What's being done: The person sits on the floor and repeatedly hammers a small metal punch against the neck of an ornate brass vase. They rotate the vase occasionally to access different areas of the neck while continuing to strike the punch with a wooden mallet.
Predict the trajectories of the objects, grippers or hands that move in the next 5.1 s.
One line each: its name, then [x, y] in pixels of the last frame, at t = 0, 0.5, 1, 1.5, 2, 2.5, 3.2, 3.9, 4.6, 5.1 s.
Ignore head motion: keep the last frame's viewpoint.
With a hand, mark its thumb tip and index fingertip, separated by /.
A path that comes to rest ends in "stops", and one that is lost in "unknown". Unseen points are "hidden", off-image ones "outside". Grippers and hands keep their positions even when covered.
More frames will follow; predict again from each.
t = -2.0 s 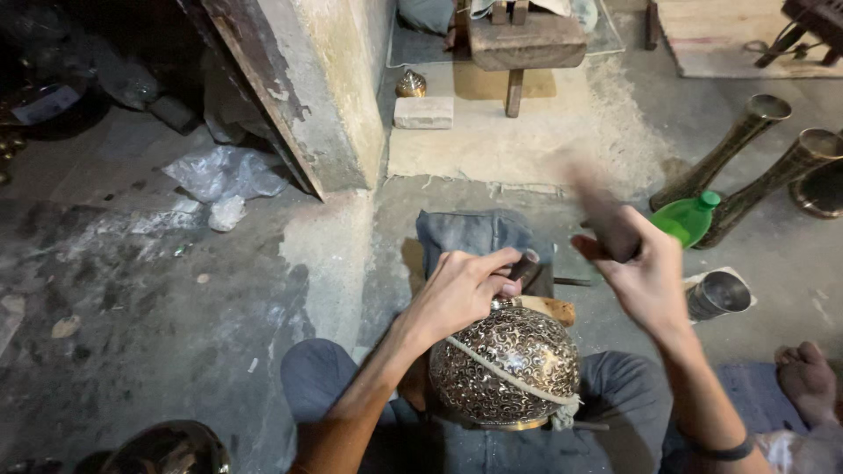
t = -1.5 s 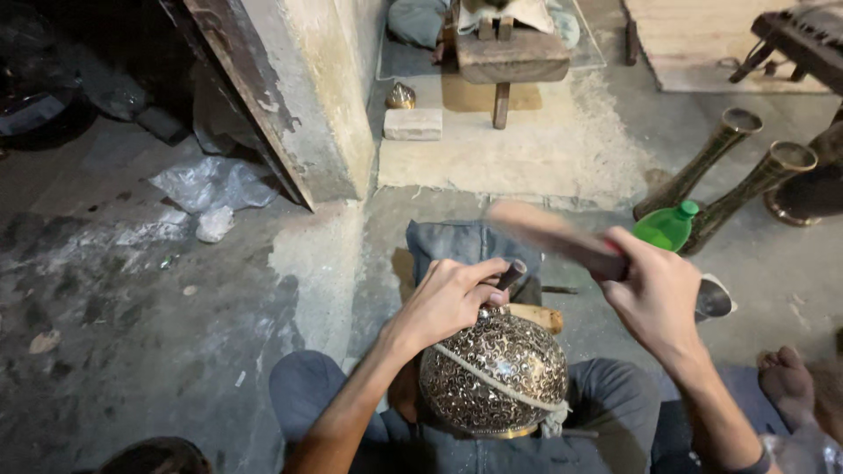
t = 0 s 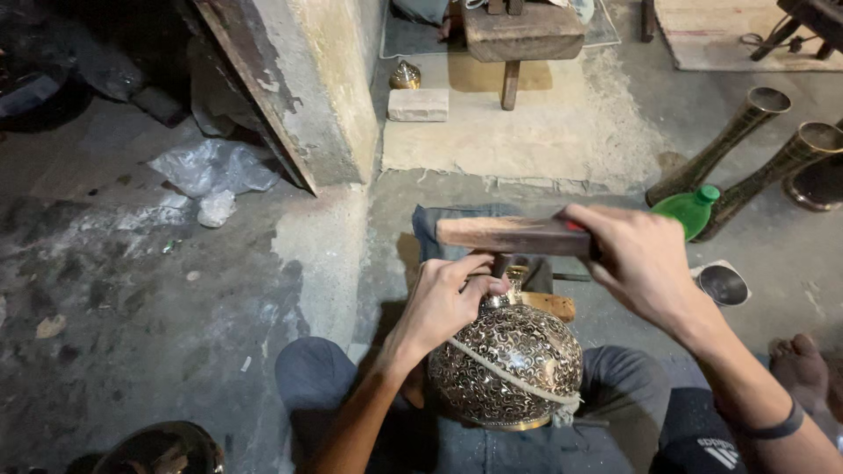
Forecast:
wooden mallet stick: [516, 236] [539, 226] [579, 183] [560, 215] [516, 239] [555, 223] [586, 205] [546, 181] [553, 169] [501, 241]
left hand: [490, 276]/[497, 257] [489, 276]/[505, 260] [496, 276]/[509, 257] [499, 277]/[512, 260] [492, 281]/[509, 270] [497, 277]/[508, 263] [491, 277]/[497, 255] [484, 278]/[493, 268] [484, 277]/[496, 265] [491, 277]/[502, 278]
right hand: [590, 252]/[567, 212] [608, 254]/[584, 206] [599, 234]/[594, 178] [602, 251]/[591, 199] [595, 260]/[564, 218] [614, 256]/[596, 200] [597, 245]/[623, 224] [568, 230]/[557, 198] [564, 233]/[560, 182] [581, 235]/[532, 205]

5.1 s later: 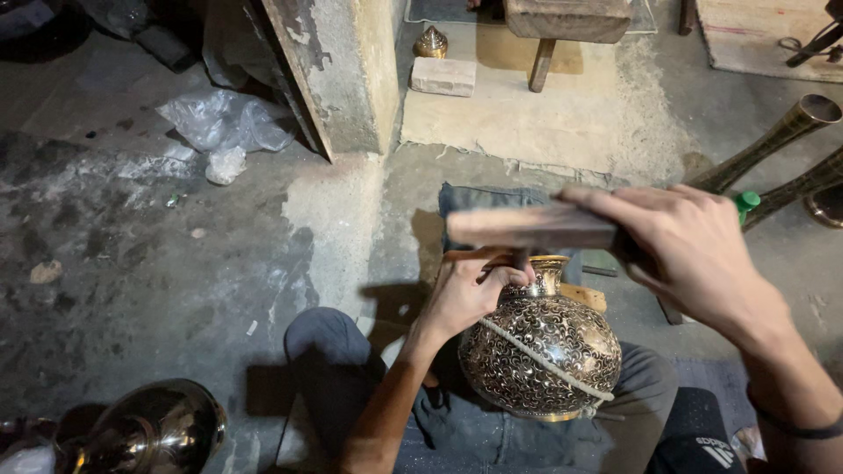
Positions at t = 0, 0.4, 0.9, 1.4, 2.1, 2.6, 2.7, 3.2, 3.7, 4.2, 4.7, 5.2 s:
wooden mallet stick: [533, 228] [529, 236] [524, 236] [500, 239] [617, 251] [676, 254] [679, 236] [608, 206] [583, 211] [538, 219] stops
small metal punch: [520, 259] [517, 264] [508, 266] [499, 265] [464, 258] [534, 255] [535, 250] [525, 250] [530, 245] [531, 248] stops
left hand: [515, 263]/[527, 265] [514, 263]/[524, 238] [509, 267]/[517, 265] [500, 265]/[509, 257] [479, 263]/[477, 247] [527, 259]/[545, 235] [519, 257]/[540, 232] [514, 253]/[530, 235] [513, 254]/[530, 235] [513, 250]/[530, 232] [518, 252]/[532, 240] [511, 253]/[529, 237]
right hand: [617, 230]/[572, 194] [612, 243]/[577, 202] [603, 240]/[572, 211] [576, 227]/[541, 200] [603, 288]/[613, 252] [619, 299]/[632, 291] [621, 281]/[633, 283] [647, 248]/[655, 196] [631, 252]/[631, 192] [613, 239]/[595, 199] [619, 251]/[585, 200] [606, 262]/[582, 193]

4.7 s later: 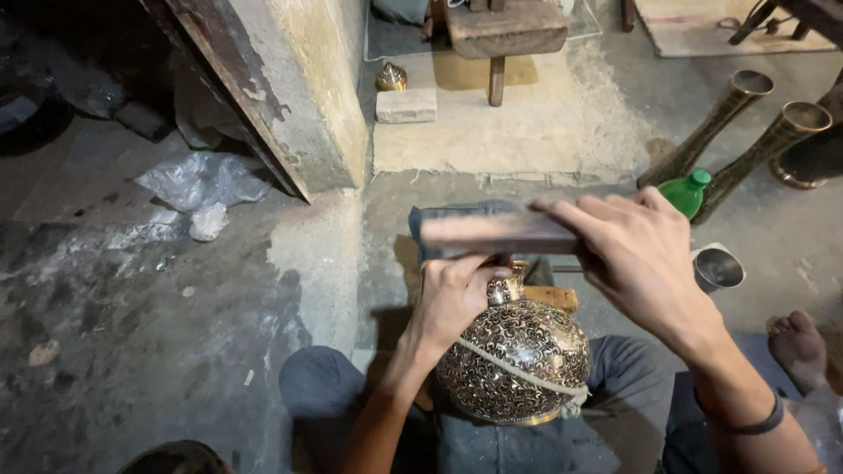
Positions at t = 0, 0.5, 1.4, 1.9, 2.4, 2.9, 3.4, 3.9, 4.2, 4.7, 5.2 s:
wooden mallet stick: [503, 234] [496, 231] [520, 228] [629, 201] [533, 208] [505, 244] [525, 246] [507, 240] [502, 228] [488, 225] [520, 241]
right hand: [585, 248]/[541, 204] [570, 261]/[529, 199] [588, 261]/[556, 190] [577, 214]/[595, 177] [578, 244]/[568, 189] [590, 267]/[554, 213] [596, 278]/[565, 212] [582, 255]/[546, 213] [596, 234]/[558, 209] [568, 254]/[544, 218] [590, 248]/[558, 214]

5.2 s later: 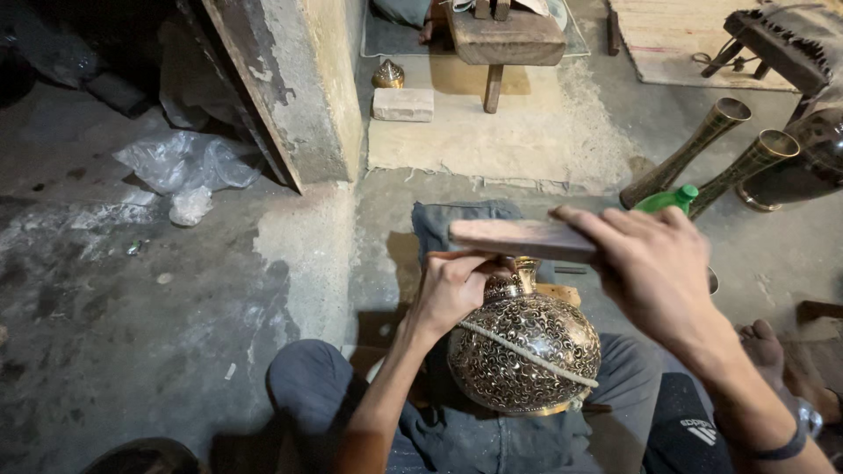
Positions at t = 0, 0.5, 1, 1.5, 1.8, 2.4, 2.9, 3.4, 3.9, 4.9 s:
wooden mallet stick: [526, 240] [546, 232] [527, 246] [501, 232] [486, 235] [484, 241] [523, 235] [514, 248] [500, 252] [469, 247]
small metal punch: [503, 263] [504, 261] [500, 270] [487, 264] [481, 260] [481, 269] [497, 268] [496, 273] [492, 278] [477, 270]
left hand: [488, 257]/[504, 252] [496, 273]/[506, 253] [493, 265]/[501, 260] [487, 267]/[496, 261] [484, 266]/[496, 255] [479, 263]/[493, 257] [500, 270]/[506, 260] [503, 270]/[509, 260] [490, 267]/[500, 259] [479, 267]/[489, 258]
right hand: [593, 250]/[565, 215] [602, 271]/[579, 204] [596, 269]/[563, 218] [586, 259]/[559, 214] [594, 252]/[526, 194] [600, 261]/[520, 204] [599, 259]/[565, 184] [604, 263]/[555, 207] [609, 252]/[535, 212] [573, 250]/[503, 204]

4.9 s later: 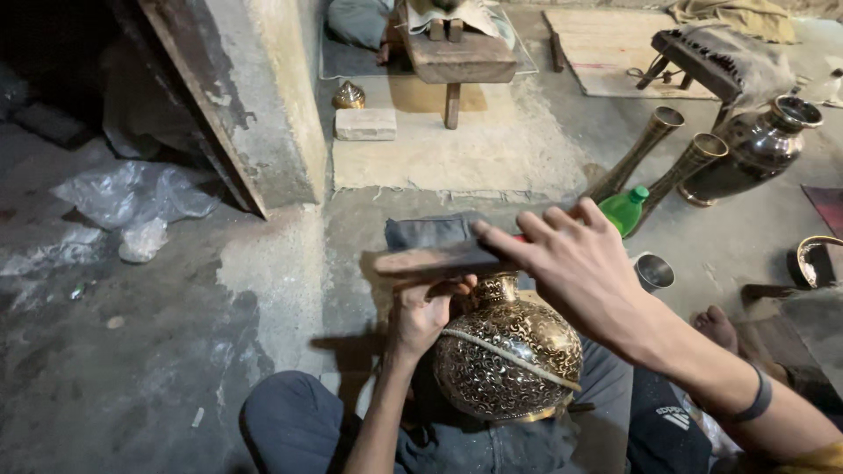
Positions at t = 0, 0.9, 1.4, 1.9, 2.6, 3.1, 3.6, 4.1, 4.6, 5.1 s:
wooden mallet stick: [448, 261] [588, 280] [580, 245] [555, 206] [612, 306] [644, 293] [628, 322] [616, 316] [573, 300] [574, 311]
small metal punch: [456, 283] [482, 262] [501, 260] [493, 258] [420, 255] [360, 321] [331, 380] [349, 437] [341, 450] [344, 442]
left hand: [458, 280]/[467, 270] [485, 263]/[492, 250] [490, 274]/[505, 250] [478, 269]/[492, 247] [428, 260]/[431, 249] [373, 329]/[373, 319] [344, 384]/[333, 369] [369, 440]/[356, 431] [359, 453]/[343, 440] [361, 445]/[347, 434]
right hand: [547, 255]/[477, 215] [566, 315]/[577, 290] [559, 264]/[582, 243] [547, 245]/[560, 214] [582, 346]/[590, 337] [608, 335]/[611, 315] [600, 356]/[614, 338] [593, 354]/[609, 341] [558, 330]/[571, 319] [563, 343]/[576, 320]

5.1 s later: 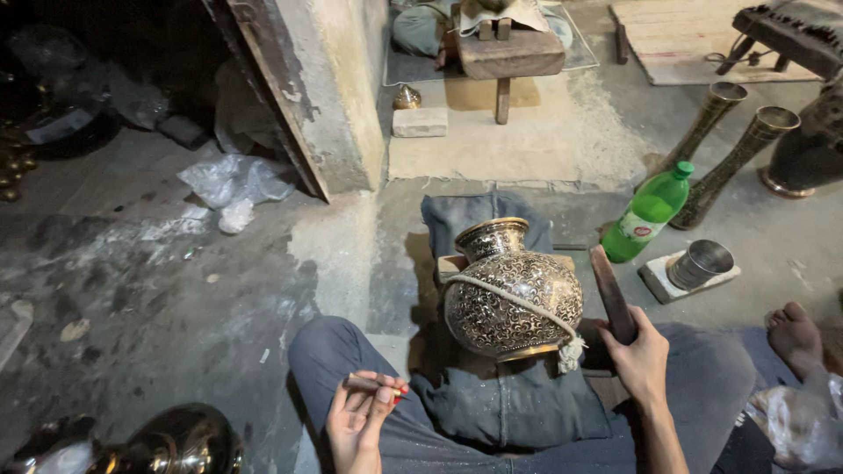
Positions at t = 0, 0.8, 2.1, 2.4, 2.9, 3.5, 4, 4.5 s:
wooden mallet stick: [613, 295] [610, 301] [639, 311] [670, 347] [574, 258] [497, 245] [521, 233] [495, 286]
small metal punch: [373, 384] [372, 395] [428, 341] [473, 306] [480, 310] [479, 308] [476, 307] [476, 316]
left hand: [387, 388]/[377, 379] [388, 399]/[376, 387] [448, 350]/[440, 329] [492, 316]/[489, 307] [491, 310]/[493, 306] [489, 314]/[487, 303] [488, 315]/[486, 301] [479, 316]/[489, 310]
right hand: [599, 326]/[614, 305] [604, 335]/[620, 311] [624, 348]/[642, 327] [642, 380]/[664, 371] [658, 269]/[642, 211] [553, 261]/[498, 201] [590, 272]/[544, 212] [604, 276]/[540, 228]

